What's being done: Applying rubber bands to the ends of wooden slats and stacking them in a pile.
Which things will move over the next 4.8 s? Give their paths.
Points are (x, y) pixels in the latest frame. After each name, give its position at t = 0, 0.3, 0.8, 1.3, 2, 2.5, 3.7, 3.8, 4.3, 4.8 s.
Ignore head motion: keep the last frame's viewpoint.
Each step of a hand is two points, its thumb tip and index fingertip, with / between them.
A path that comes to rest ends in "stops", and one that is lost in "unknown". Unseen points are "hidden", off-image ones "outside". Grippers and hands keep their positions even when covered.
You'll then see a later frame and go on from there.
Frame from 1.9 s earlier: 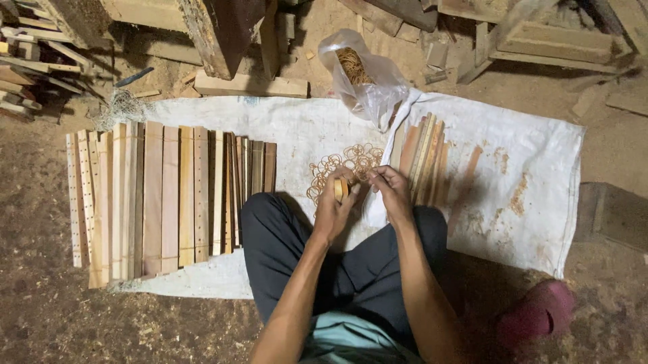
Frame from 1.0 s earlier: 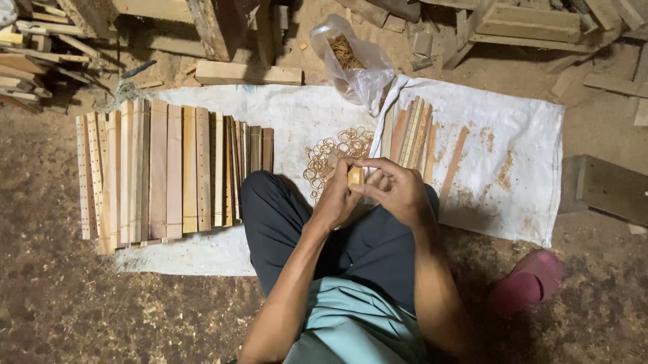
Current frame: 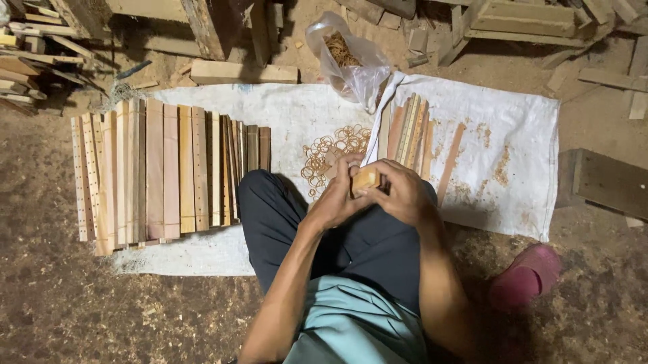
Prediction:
yellow wooden slat bundle: (359, 184) (358, 179) (344, 159) (351, 177) (330, 170) (325, 169) (340, 174) (341, 170) (336, 167) (333, 156)
rubber band: (373, 180) (374, 168) (361, 162) (375, 166) (323, 155) (267, 162) hidden hidden hidden hidden
left hand: (368, 196)/(362, 158) (365, 192)/(358, 179) (359, 171)/(348, 169) (358, 187)/(352, 178) (355, 168)/(350, 164) (284, 157)/(305, 158) (358, 173)/(351, 166) (359, 167)/(352, 159) (353, 164)/(345, 160) (350, 152)/(337, 143)
right hand: (366, 194)/(363, 172) (367, 178)/(373, 148) (413, 172)/(404, 181) (358, 173)/(375, 134) (341, 203)/(350, 156) (370, 185)/(380, 161) (347, 154)/(348, 150) (342, 153)/(344, 148) (338, 146)/(338, 145) (355, 139)/(354, 133)

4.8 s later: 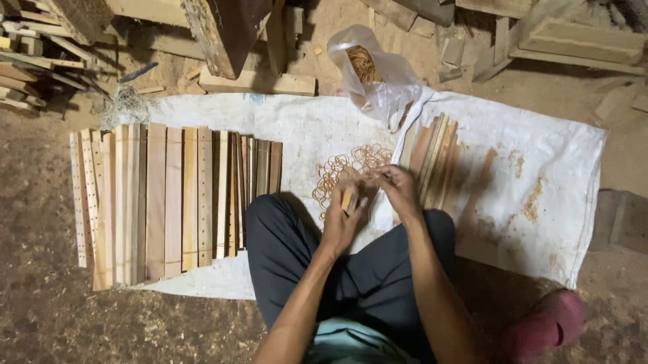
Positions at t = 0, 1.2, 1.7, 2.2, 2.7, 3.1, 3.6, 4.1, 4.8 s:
yellow wooden slat bundle: (349, 200) (365, 230) (358, 219) (364, 241) (373, 230) (383, 227) (321, 199) (181, 187) (94, 177)
rubber band: (370, 177) (377, 246) (379, 225) (384, 245) (380, 230) (419, 202) (344, 163) (177, 141) (81, 131)
left hand: (369, 199)/(355, 184) (379, 243)/(371, 215) (383, 222)/(367, 213) (381, 241)/(378, 220) (381, 247)/(372, 209) (372, 254)/(369, 232) (312, 244)/(299, 224) (195, 247)/(162, 227) (120, 218)/(89, 206)
right hand: (375, 175)/(374, 168) (379, 258)/(385, 249) (416, 236)/(415, 206) (362, 258)/(377, 221) (372, 243)/(378, 218) (405, 227)/(407, 204) (315, 194)/(320, 183) (180, 193)/(197, 182) (105, 188)/(121, 165)

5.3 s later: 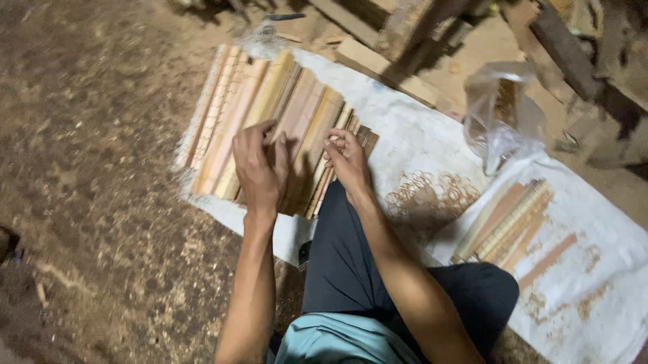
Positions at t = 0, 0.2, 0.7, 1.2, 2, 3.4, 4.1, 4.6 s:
cream and reddish wooden slat pair: (480, 222) (480, 222) (480, 222) (490, 225) (487, 220) (477, 229) (463, 231) (475, 232)
left hand: (281, 136)/(277, 126) (364, 168)/(362, 159) (449, 236)/(451, 231) (461, 266)/(461, 251) (476, 246)/(462, 243) (457, 242)/(455, 248) (467, 245)/(453, 240) (472, 245)/(461, 243)
right hand: (327, 142)/(331, 133) (377, 164)/(379, 158) (446, 220)/(446, 214) (457, 248)/(475, 244) (465, 260)/(469, 248) (471, 260)/(470, 251) (439, 252)/(444, 248) (456, 251)/(459, 250)

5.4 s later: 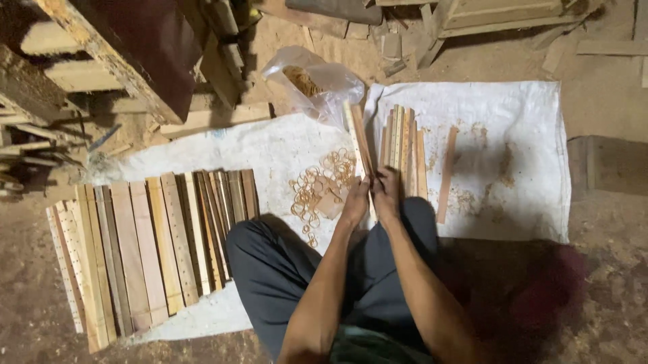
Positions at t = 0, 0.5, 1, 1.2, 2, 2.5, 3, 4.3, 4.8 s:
cream and reddish wooden slat pair: (362, 160) (363, 170) (359, 174) (344, 179) (286, 227) (284, 232) (292, 225) (292, 225) (286, 222)
left hand: (370, 176)/(373, 179) (368, 193)/(369, 198) (359, 193)/(361, 199) (350, 199)/(355, 196) (264, 212)/(268, 193) (260, 213)/(274, 193) (285, 217)/(288, 206) (311, 213)/(307, 218) (303, 213)/(301, 223)
right hand: (379, 177)/(383, 165) (373, 197)/(378, 184) (372, 195)/(381, 181) (355, 214)/(356, 200) (316, 272)/(318, 237) (313, 280)/(313, 242) (315, 273)/(321, 235) (325, 194)/(328, 189) (321, 195)/(325, 191)

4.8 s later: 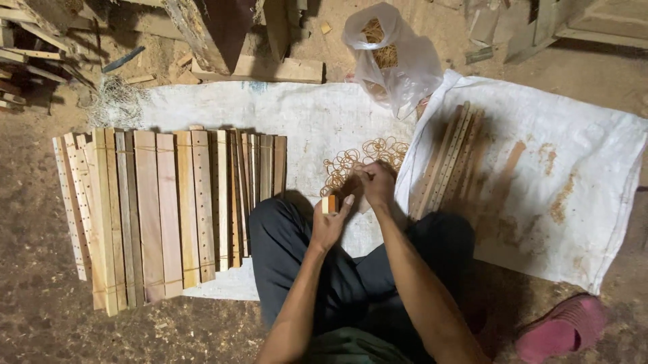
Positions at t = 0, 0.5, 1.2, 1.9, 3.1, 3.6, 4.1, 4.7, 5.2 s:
cream and reddish wooden slat pair: (330, 205) (362, 206) (394, 234) (377, 216) (353, 225) (360, 241) (400, 232) (375, 217) (348, 197)
rubber band: (362, 172) (380, 207) (404, 250) (407, 285) hidden (277, 233) hidden hidden hidden
left hand: (352, 199)/(346, 209) (382, 217)/(374, 201) (394, 241)/(395, 218) (397, 222)/(399, 217) (383, 227)/(376, 219) (287, 205)/(314, 201) (388, 253)/(379, 218) (381, 226)/(376, 216) (368, 194)/(361, 192)
right hand: (356, 176)/(361, 172) (384, 208)/(383, 208) (388, 256)/(389, 232) (462, 295)/(447, 316) (383, 272)/(400, 229) (429, 272)/(445, 241) (396, 245)/(409, 221) (429, 205)/(427, 195) (381, 169)/(380, 166)

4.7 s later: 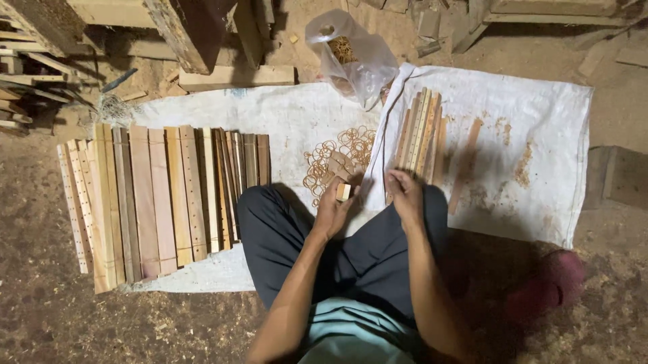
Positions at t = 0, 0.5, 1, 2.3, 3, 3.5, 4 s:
cream and reddish wooden slat pair: (344, 192) (320, 176) (317, 175) (343, 200) (334, 186) (307, 192) (352, 201)
rubber band: hidden hidden (356, 143) (350, 203) (341, 204) (332, 200) (353, 204)
left hand: (350, 199)/(345, 191) (336, 172)/(331, 172) (333, 170)/(327, 172) (355, 205)/(350, 196) (341, 190)/(334, 176) (317, 184)/(314, 191) (358, 210)/(356, 185)
right hand: (390, 178)/(389, 171) (354, 160)/(352, 157) (352, 157)/(354, 151) (361, 201)/(357, 182) (346, 218)/(359, 225) (386, 196)/(378, 174) (341, 209)/(347, 197)

